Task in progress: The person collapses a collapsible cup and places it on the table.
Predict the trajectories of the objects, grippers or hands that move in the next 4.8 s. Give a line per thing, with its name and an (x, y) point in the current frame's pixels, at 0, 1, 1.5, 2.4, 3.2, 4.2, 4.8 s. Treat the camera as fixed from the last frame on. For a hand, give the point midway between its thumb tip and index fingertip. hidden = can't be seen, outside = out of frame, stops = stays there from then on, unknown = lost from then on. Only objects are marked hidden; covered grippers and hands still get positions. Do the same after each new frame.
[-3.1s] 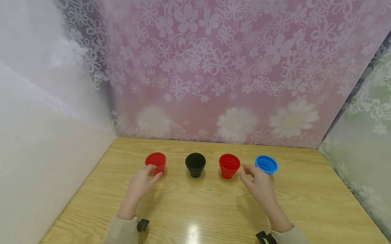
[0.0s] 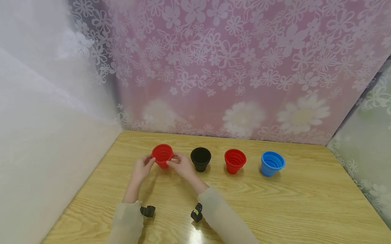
red collapsible cup: (162, 155) (186, 156) (198, 155) (213, 158) (214, 159) (214, 168) (215, 166)
left hand: (159, 156) (182, 156) (193, 157) (208, 157) (207, 154) (208, 156) (210, 156)
right hand: (173, 157) (198, 157) (211, 156) (227, 156) stops

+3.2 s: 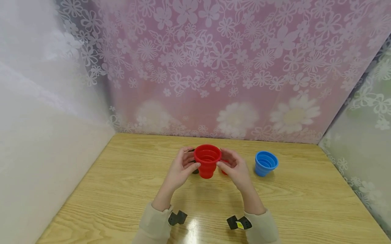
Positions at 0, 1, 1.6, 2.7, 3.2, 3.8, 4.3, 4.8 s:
red collapsible cup: (208, 160) (208, 169) (210, 167) (210, 173) (213, 174) (214, 167) (212, 167) (214, 164)
left hand: (201, 156) (202, 157) (204, 158) (206, 162) (210, 164) (212, 156) (212, 155) (211, 153)

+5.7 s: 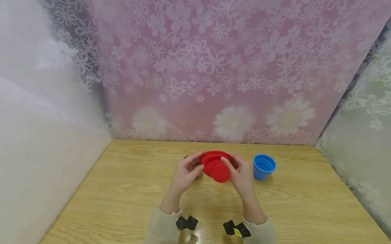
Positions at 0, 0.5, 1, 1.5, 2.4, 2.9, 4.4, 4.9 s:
red collapsible cup: (216, 166) (209, 162) (207, 160) (210, 161) (209, 160) (205, 158) (208, 164) (209, 167)

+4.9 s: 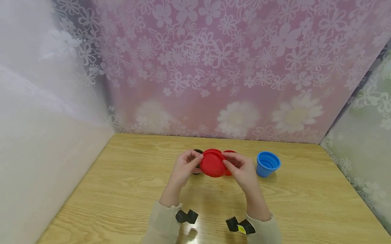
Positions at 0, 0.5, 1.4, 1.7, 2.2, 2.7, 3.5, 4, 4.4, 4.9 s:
red collapsible cup: (213, 163) (212, 157) (211, 152) (211, 155) (211, 160) (210, 165) (211, 170) stops
left hand: (207, 157) (207, 149) (205, 147) (204, 151) (206, 155) (209, 154) (212, 156) stops
right hand: (226, 157) (228, 152) (226, 152) (226, 154) (226, 154) (224, 155) (219, 156) (218, 157) stops

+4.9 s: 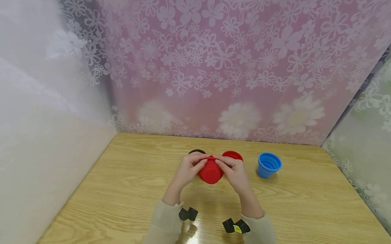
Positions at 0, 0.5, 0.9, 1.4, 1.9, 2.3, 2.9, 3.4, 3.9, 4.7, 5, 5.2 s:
red collapsible cup: (211, 170) (213, 167) (215, 164) (214, 162) stops
right hand: (218, 158) (222, 155) (225, 152) (225, 152) (223, 154) (222, 157) (222, 157) (222, 155) (223, 158) (221, 159) (222, 158) (224, 156)

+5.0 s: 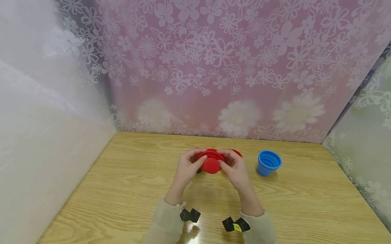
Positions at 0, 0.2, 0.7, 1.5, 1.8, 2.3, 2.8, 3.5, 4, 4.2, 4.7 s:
red collapsible cup: (211, 161) (213, 160) (216, 159) (213, 158) (210, 157) (210, 156) (213, 157) (212, 156) (209, 155) stops

